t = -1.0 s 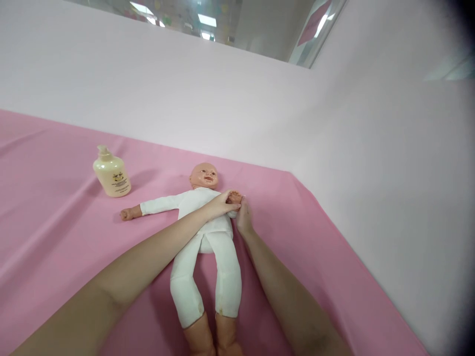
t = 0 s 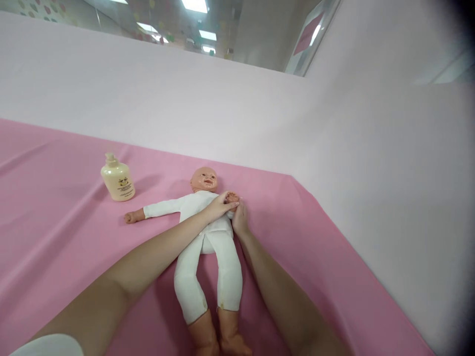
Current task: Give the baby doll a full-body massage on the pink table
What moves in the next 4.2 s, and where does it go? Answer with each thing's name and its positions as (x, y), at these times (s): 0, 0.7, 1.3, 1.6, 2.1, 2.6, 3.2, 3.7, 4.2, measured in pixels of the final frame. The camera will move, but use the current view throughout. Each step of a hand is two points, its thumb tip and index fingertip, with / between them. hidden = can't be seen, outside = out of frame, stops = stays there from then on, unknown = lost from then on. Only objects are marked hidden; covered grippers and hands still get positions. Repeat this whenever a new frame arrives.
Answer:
left hand: (241, 204)/(236, 198) (237, 194)/(237, 197) (236, 196)/(239, 195) (238, 204)/(239, 195) (228, 211)/(241, 194) (241, 208)/(237, 196) (241, 202)/(238, 196) (234, 191)/(237, 196) (240, 202)/(237, 196)
right hand: (239, 198)/(227, 198) (238, 198)/(229, 195) (234, 198)/(229, 195) (236, 197)/(228, 196) (230, 199)/(227, 196) (242, 196)/(227, 196) (242, 196)/(228, 196) (230, 199)/(227, 197) (226, 203)/(226, 196)

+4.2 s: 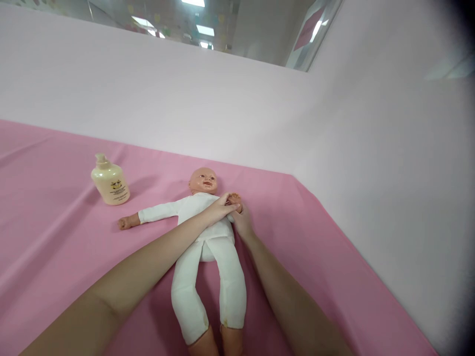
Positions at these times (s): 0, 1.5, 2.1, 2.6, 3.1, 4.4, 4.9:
right hand: (227, 206)/(226, 198) (243, 198)/(228, 197) stops

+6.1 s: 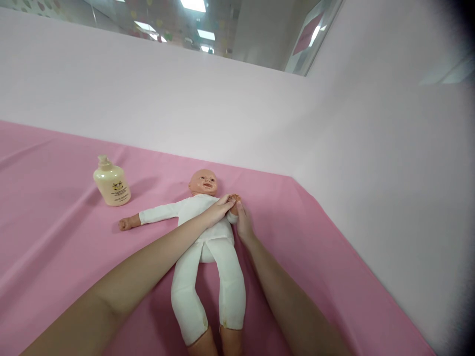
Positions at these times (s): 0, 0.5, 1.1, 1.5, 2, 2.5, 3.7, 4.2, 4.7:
left hand: (238, 200)/(238, 200) (242, 212)/(238, 200) (240, 202)/(238, 200) (243, 214)/(239, 201) (241, 204)/(238, 200) (243, 210)/(238, 200) (242, 210)/(238, 201) (239, 201)/(238, 201) (241, 205)/(238, 201)

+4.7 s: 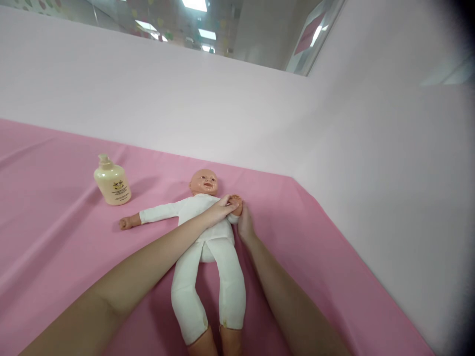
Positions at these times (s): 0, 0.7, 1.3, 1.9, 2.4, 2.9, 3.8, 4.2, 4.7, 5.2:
left hand: (242, 205)/(238, 201) (243, 212)/(239, 201) (238, 202)/(240, 198) (238, 198)/(240, 200) (238, 196)/(240, 202) (239, 197)/(242, 199) (238, 202)/(240, 193) (238, 202)/(239, 193) (239, 201)/(240, 197) (238, 201)/(240, 191)
right hand: (242, 199)/(231, 198) (242, 199)/(229, 199) (233, 202)/(229, 198) (230, 207)/(229, 200) (230, 204)/(227, 201) (237, 202)/(230, 197) stops

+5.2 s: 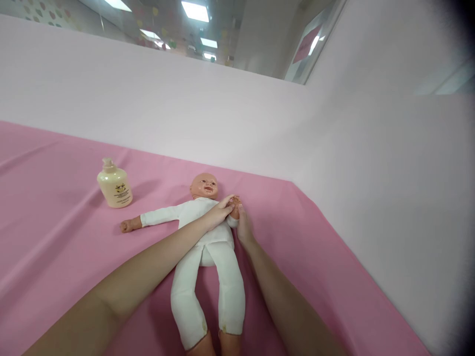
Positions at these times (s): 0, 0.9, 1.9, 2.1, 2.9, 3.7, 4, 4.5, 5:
left hand: (238, 205)/(240, 195) (240, 205)/(241, 200) (237, 208)/(239, 193) (237, 207)/(240, 197) (243, 215)/(239, 203) (239, 205)/(240, 202) (241, 210)/(241, 201) (230, 199)/(231, 191) (227, 200)/(230, 200)

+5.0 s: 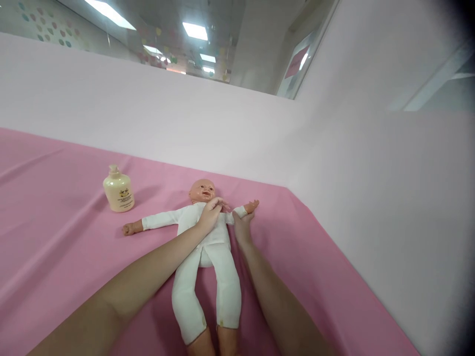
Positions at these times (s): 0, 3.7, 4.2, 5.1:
left hand: (224, 204)/(227, 204) (179, 236)/(187, 223) (181, 231)/(185, 221) (188, 244)/(178, 222)
right hand: (236, 210)/(255, 202) (236, 230)/(239, 219) (215, 234)/(216, 240) (226, 228)/(228, 238)

